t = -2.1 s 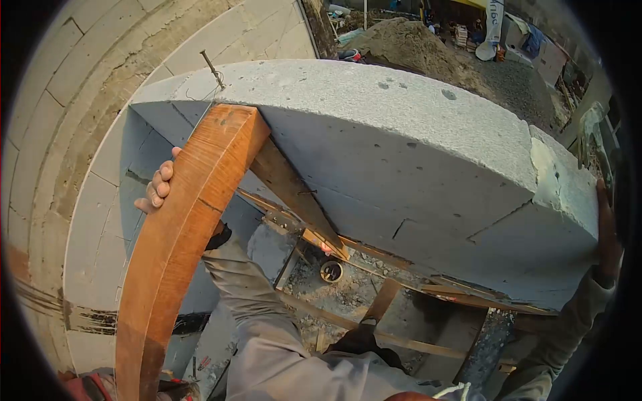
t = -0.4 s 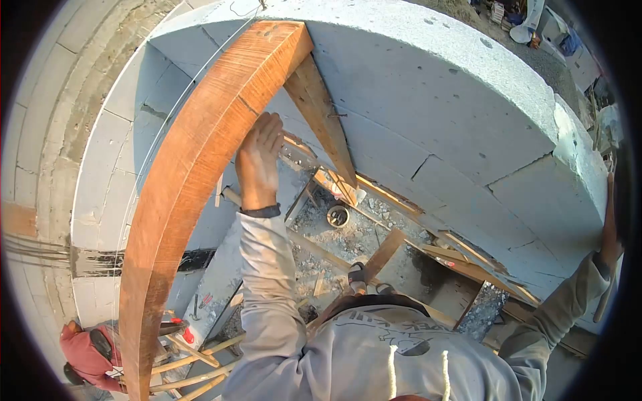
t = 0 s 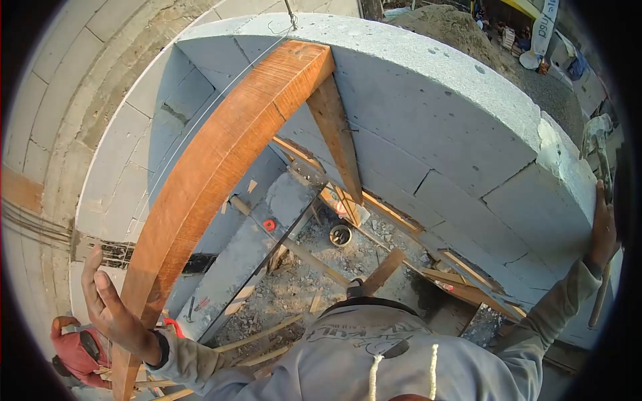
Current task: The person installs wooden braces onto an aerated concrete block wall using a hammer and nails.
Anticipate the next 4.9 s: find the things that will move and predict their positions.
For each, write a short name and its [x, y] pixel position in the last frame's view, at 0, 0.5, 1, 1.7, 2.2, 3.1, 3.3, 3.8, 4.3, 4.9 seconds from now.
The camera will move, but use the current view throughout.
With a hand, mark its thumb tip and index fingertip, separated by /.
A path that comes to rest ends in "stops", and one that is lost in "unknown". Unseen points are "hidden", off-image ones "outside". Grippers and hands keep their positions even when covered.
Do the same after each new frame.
claw hammer with a wrapped tan handle: [609, 219] [612, 217] [611, 209] [610, 219] [609, 219] [609, 220] [608, 219] [608, 215] [607, 220] [599, 206]
left hand: [112, 282]/[113, 253] [143, 254]/[144, 242] [168, 252]/[149, 247] [170, 252]/[149, 250] [170, 253]/[148, 248] [298, 251]/[271, 237] [315, 257]/[297, 241] [326, 218]/[304, 199] [346, 92]/[306, 80] [343, 90]/[304, 80]

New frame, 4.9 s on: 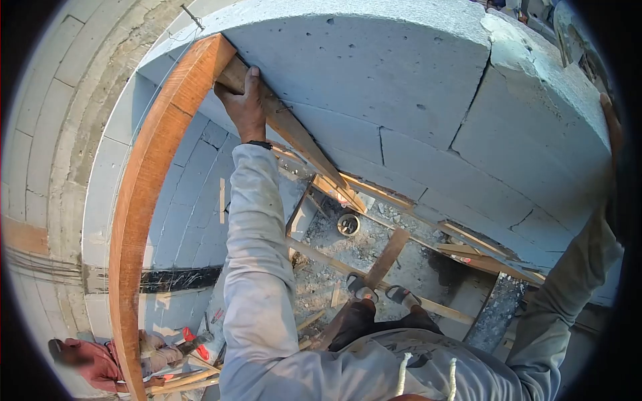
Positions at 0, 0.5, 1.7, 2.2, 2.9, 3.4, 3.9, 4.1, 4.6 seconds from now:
left hand: [255, 70]/[224, 73] [263, 71]/[227, 78] [263, 77]/[254, 85] unknown

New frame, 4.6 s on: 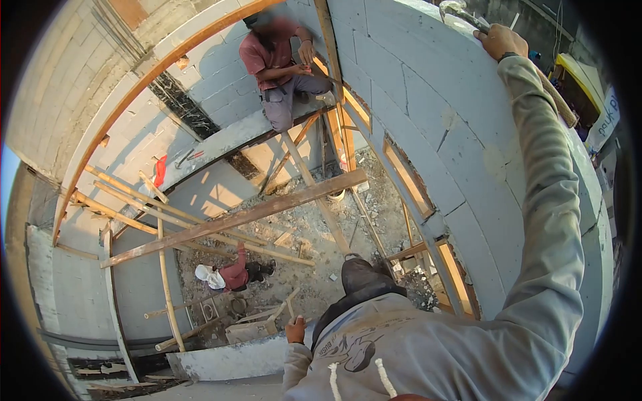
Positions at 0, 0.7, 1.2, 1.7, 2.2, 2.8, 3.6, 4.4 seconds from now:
claw hammer with a wrapped tan handle: [510, 52] [507, 54] [508, 53] [508, 53] [508, 53] hidden hidden [404, 215]
left hand: [299, 315]/[300, 316] [314, 318]/[315, 319] [323, 324]/[325, 327] [313, 325]/[315, 329] [315, 328]/[317, 332] [313, 332]/[312, 334] [314, 340]/[314, 341] [303, 362]/[307, 362]
right hand: [477, 32]/[492, 36] [476, 32]/[491, 39] [479, 34]/[487, 37] [476, 33]/[489, 36] [476, 32]/[489, 36] [472, 30]/[482, 32] [474, 29]/[486, 33] [385, 225]/[394, 213]

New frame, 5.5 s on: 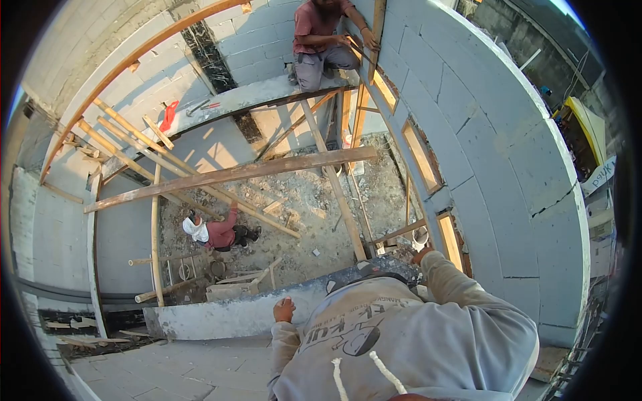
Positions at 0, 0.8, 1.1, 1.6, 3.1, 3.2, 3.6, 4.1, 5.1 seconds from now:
claw hammer with a wrapped tan handle: [422, 257] [419, 260] [415, 262] [413, 255] [411, 255] [411, 257] [422, 262] [424, 259] [570, 133]
left hand: [288, 297]/[290, 299] [294, 294]/[296, 298] [288, 301]/[291, 302] [294, 307]/[297, 310] [296, 304]/[300, 307] [297, 303]/[300, 306] [301, 293]/[304, 297] [306, 292]/[308, 296] [307, 293]/[308, 296]
right hand: [410, 262]/[419, 257] [408, 270]/[419, 264] [409, 272]/[419, 267] [408, 266]/[417, 263] [404, 267]/[407, 259] [405, 269]/[409, 261] [412, 274]/[420, 268] [418, 269]/[420, 264] [550, 113]/[561, 123]

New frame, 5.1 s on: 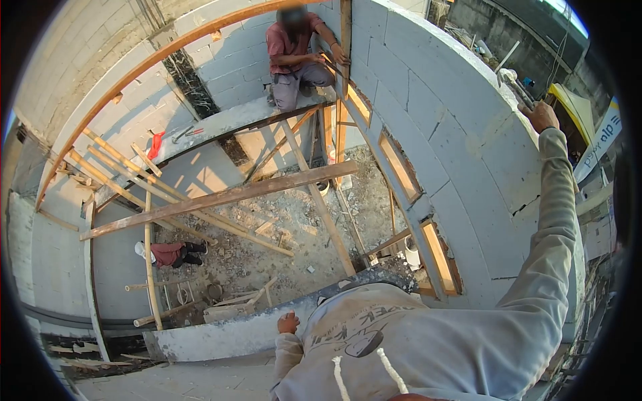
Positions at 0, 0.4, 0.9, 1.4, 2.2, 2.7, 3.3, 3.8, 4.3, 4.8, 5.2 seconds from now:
claw hammer with a wrapped tan handle: [545, 121] [542, 128] [540, 130] [539, 130] [539, 129] [539, 130] [539, 139] stops
left hand: [291, 310]/[293, 313] [291, 311]/[295, 315] [292, 313]/[295, 317] [293, 309]/[295, 313] [294, 308]/[296, 312] [295, 307]/[299, 311] [304, 313]/[297, 310] [310, 276]/[310, 280] [322, 278]/[320, 284] [322, 275]/[322, 282] [324, 273]/[324, 280]

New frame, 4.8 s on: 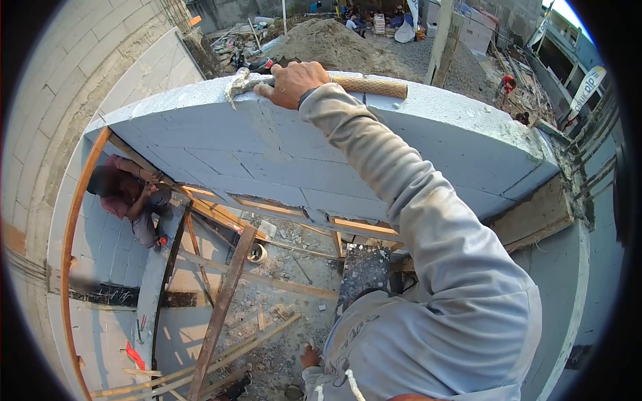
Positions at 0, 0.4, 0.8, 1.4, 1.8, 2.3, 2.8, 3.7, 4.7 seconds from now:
claw hammer with a wrapped tan handle: [313, 83] [315, 84] [318, 82] [315, 89] [310, 95] [308, 97] [307, 100] [308, 83] [307, 76]
left hand: [305, 344]/[313, 346] [306, 341]/[312, 343] [305, 335]/[311, 337] [306, 339]/[306, 334] [304, 319]/[302, 316] [311, 311]/[309, 311] [314, 307]/[312, 309] [300, 329]/[301, 334] [301, 360]/[307, 360]
right hand: [259, 89]/[283, 78] [260, 89]/[283, 79] [264, 87]/[284, 78] [263, 88]/[280, 79] [262, 90]/[281, 76] [273, 88]/[285, 73] [273, 88]/[283, 72] [264, 88]/[287, 77] [263, 85]/[284, 69]

